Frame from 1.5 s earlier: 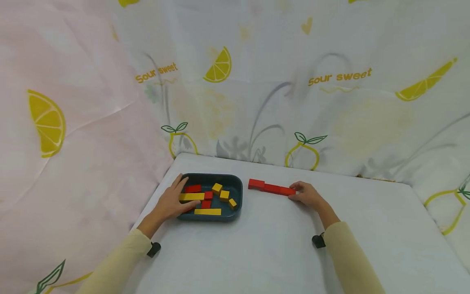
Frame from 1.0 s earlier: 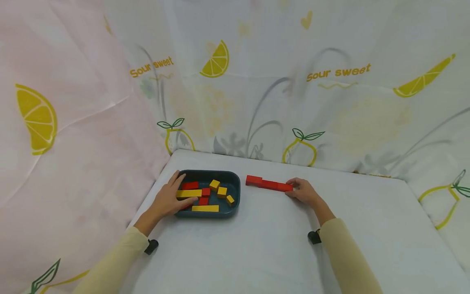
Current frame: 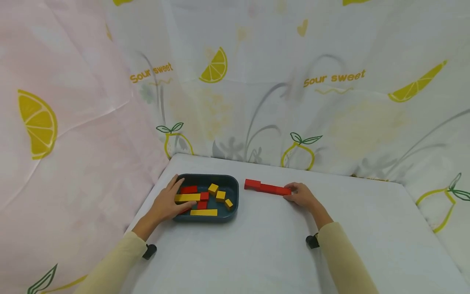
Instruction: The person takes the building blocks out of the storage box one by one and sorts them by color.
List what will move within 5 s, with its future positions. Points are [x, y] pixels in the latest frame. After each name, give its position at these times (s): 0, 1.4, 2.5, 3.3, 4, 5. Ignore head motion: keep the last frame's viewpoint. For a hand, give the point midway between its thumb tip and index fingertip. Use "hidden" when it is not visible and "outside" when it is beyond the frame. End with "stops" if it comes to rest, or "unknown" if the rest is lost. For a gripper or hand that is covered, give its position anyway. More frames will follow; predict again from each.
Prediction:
right hand: [281, 192] [279, 188] [247, 183] [214, 179] [188, 188] [189, 188]

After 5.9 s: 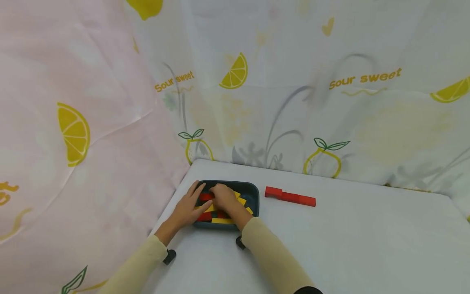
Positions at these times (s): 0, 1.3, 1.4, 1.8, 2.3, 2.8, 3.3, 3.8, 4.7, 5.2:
red rectangular block: [207, 196] [209, 194] [209, 194] [208, 192] [218, 191] [226, 191] [248, 191] [273, 192] [315, 199] [328, 202]
right hand: [206, 197] [204, 195] [204, 194] [204, 193] [214, 192] [222, 195] [243, 194] [268, 195] [311, 202] [324, 206]

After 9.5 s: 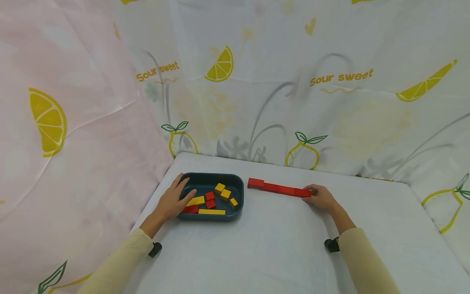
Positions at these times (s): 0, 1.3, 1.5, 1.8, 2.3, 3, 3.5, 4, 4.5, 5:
red rectangular block: [191, 210] [191, 210] [191, 210] [191, 210] [191, 210] [191, 210] [190, 209] [190, 209] [190, 208] [190, 195]
right hand: [300, 195] [271, 190] [262, 187] [245, 188] [214, 194] [191, 210] [189, 210] [189, 209] [189, 207] [185, 196]

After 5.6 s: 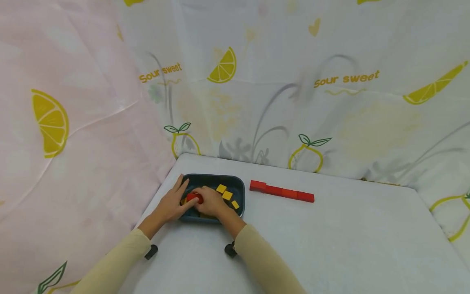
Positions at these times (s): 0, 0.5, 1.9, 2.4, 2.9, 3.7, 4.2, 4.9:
red rectangular block: [195, 198] [196, 194] [267, 193] [301, 197] [325, 198] stops
right hand: [188, 199] [191, 196] [257, 195] [292, 198] [316, 199] [319, 203] stops

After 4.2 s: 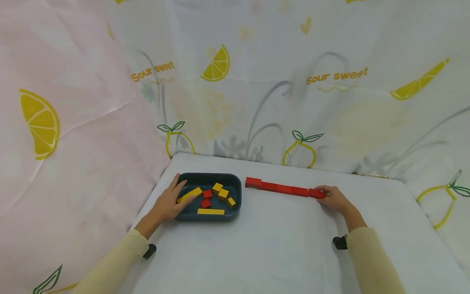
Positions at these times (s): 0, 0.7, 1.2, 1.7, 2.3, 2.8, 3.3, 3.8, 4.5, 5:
right hand: [313, 196] [314, 196] [315, 195] [315, 196] [312, 193] [318, 184] [290, 184] [252, 187] [212, 189] [196, 202]

